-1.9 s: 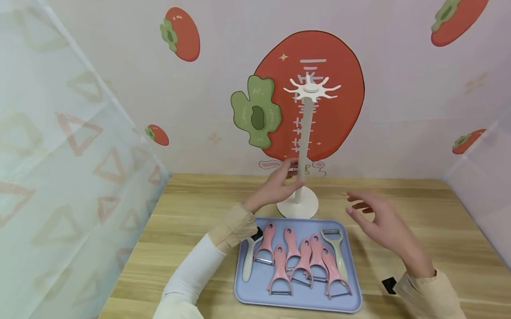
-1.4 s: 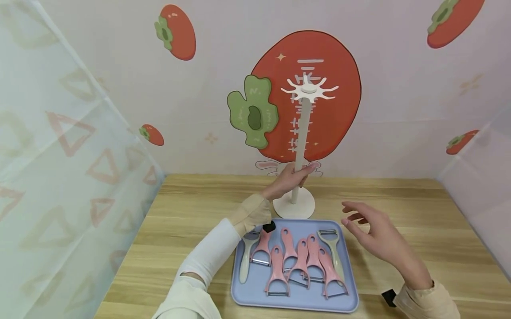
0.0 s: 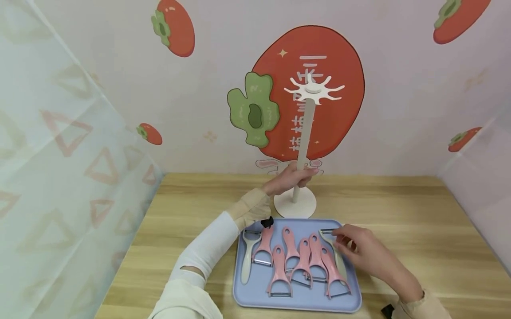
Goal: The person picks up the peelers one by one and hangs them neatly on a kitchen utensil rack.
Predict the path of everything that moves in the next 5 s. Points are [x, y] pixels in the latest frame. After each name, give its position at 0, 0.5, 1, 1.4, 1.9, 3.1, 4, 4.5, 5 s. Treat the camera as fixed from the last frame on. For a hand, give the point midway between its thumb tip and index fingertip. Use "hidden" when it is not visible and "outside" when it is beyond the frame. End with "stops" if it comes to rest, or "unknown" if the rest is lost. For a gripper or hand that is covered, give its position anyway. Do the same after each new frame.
cream peeler: [335, 250] [336, 248] [337, 247] [340, 235] [344, 212] [341, 154] [345, 127] [338, 127] [331, 127]
right hand: [330, 243] [327, 245] [328, 241] [334, 233] [338, 212] [340, 151] [347, 120] [340, 119] [333, 121]

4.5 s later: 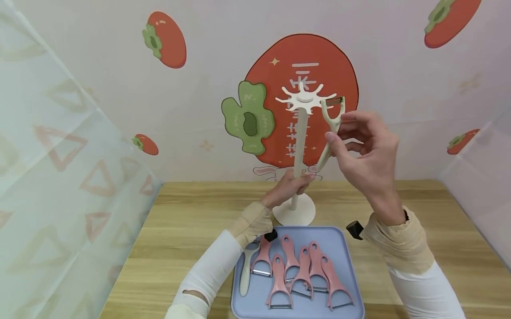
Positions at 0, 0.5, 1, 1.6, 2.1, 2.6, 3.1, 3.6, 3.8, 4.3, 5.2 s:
cream peeler: [332, 134] [326, 134] stops
right hand: [333, 127] [326, 128] [322, 133] [328, 148] [321, 166] [318, 193] [328, 218] [325, 247] [325, 261] [323, 271] [326, 274]

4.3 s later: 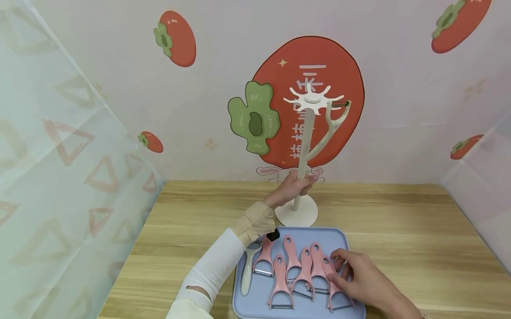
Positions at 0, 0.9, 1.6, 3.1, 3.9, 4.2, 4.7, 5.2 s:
pink peeler: [334, 283] [335, 279] [339, 267] [362, 206] [365, 174] [363, 159] [356, 135] [348, 116]
right hand: [325, 271] [328, 274] [333, 267] [355, 207] [358, 174] [357, 158] [351, 133] [343, 116]

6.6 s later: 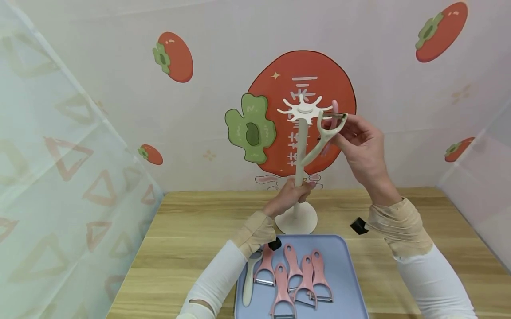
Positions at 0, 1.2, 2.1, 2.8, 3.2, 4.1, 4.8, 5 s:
right hand: [329, 125] [324, 127] [322, 133] [326, 163] [319, 196] [309, 249] [308, 261] [309, 263]

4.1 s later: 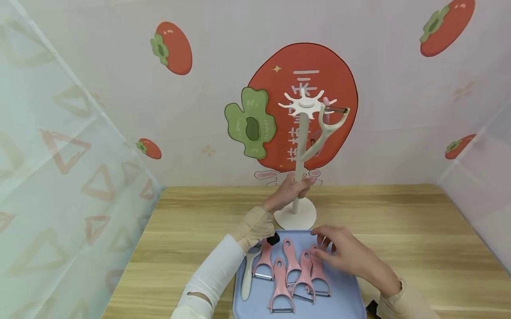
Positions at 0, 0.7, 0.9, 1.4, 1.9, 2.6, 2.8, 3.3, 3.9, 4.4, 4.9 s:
pink peeler: [318, 269] [317, 268] [318, 268] [321, 267] [325, 264] [331, 254] [333, 251] [334, 243] [342, 222] [349, 191] [341, 168]
right hand: [308, 245] [307, 257] [307, 259] [311, 257] [316, 259] [321, 246] [323, 242] [325, 238] [335, 221] [343, 190] [337, 166]

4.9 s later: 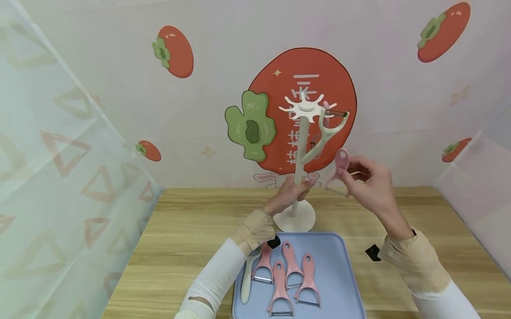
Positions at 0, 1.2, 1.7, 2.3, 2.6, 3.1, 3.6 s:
pink peeler: [341, 171] [336, 126] [332, 112] [328, 114] [328, 115] [328, 108] [326, 117]
right hand: [337, 169] [333, 131] [331, 119] [326, 114] stops

